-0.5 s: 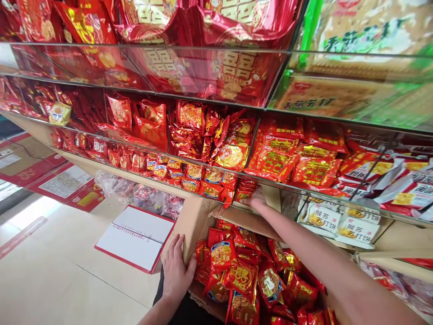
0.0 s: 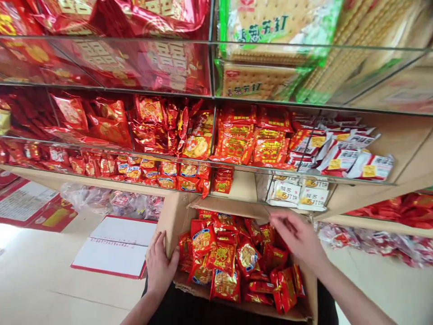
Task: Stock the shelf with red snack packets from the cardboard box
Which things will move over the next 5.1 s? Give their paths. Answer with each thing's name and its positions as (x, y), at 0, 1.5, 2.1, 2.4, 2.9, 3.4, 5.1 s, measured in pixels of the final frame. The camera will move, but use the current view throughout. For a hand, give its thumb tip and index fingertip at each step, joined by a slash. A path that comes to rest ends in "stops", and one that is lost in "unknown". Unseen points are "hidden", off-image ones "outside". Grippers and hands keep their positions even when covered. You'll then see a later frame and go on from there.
red snack packet: hidden (248, 256) (244, 268) (238, 284) (238, 285) (253, 240) (221, 187)
left hand: (175, 246)/(163, 231) (246, 261)/(233, 227) (242, 268)/(239, 256) (238, 273)/(234, 272) (230, 267)/(233, 271) (186, 241)/(180, 225) (172, 252)/(165, 237)
right hand: (271, 222)/(267, 216) (270, 273)/(265, 252) (250, 284)/(243, 267) (246, 285)/(242, 273) (249, 281)/(242, 267) (266, 240)/(258, 228) (232, 185)/(235, 177)

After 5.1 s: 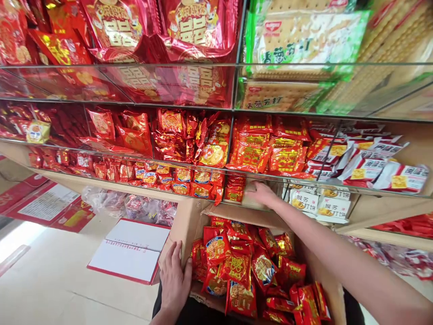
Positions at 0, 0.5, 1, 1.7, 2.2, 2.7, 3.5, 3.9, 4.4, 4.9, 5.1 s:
red snack packet: hidden (286, 241) (278, 244) (274, 286) (267, 232) (249, 208) (235, 189) (236, 192) (240, 195) stops
red snack packet: hidden hidden hidden hidden hidden hidden hidden hidden (291, 263) (287, 264) (300, 258)
left hand: (187, 257)/(180, 242) (190, 255)/(180, 238) (188, 256)/(179, 239) (233, 272)/(225, 242) (229, 226)/(231, 213) (222, 208)/(223, 198) (221, 208)/(225, 200) (221, 207)/(225, 201) (222, 205)/(224, 203) (221, 207)/(224, 200) (222, 205)/(224, 196)
right hand: (245, 191)/(248, 184) (294, 253)/(291, 242) (287, 243)/(285, 239) (287, 279)/(288, 287) (275, 240)/(270, 229) unknown

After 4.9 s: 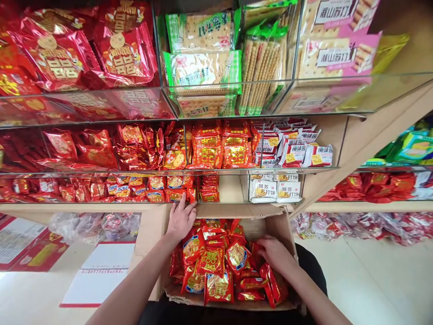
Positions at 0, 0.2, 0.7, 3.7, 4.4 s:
red snack packet: (258, 250) (262, 240) (229, 264) (208, 194) (206, 196)
left hand: (194, 209)/(197, 203) (194, 207)/(196, 199) (235, 275)/(232, 252) (168, 208)/(166, 205) (168, 207)/(165, 205)
right hand: (261, 249)/(257, 250) (267, 235)/(266, 235) (235, 260)/(237, 266) (207, 176)/(206, 182) (204, 195)/(208, 186)

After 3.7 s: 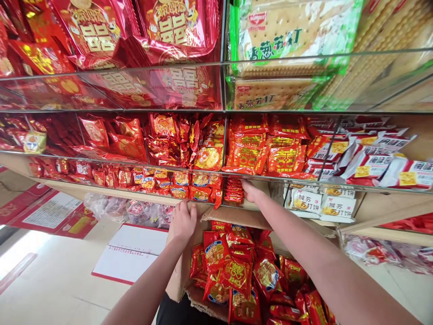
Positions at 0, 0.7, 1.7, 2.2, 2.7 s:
red snack packet: (291, 272) (291, 272) (289, 264) (312, 265) (303, 270)
right hand: (234, 175)/(232, 181) (232, 196)/(235, 186) (294, 269)/(283, 254) (331, 267)/(324, 263) (318, 277)/(309, 266)

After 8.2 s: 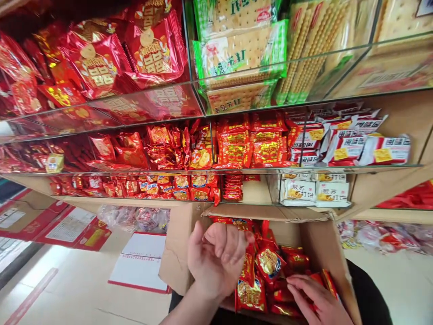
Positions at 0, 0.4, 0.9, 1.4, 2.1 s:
red snack packet: (296, 259) (296, 259) (295, 249) (295, 239) (275, 268)
left hand: (199, 218)/(218, 255) (197, 286)/(185, 313) (204, 300)/(192, 317) unknown
right hand: (293, 292)/(287, 284) (307, 258)/(298, 254) (302, 261)/(289, 252) (296, 243)/(297, 236) (276, 269)/(272, 247)

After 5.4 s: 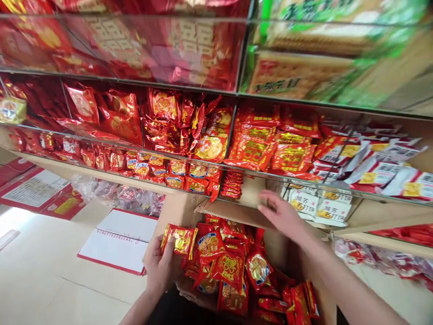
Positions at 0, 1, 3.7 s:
right hand: (259, 207)/(257, 199) (274, 282)/(265, 272) unknown

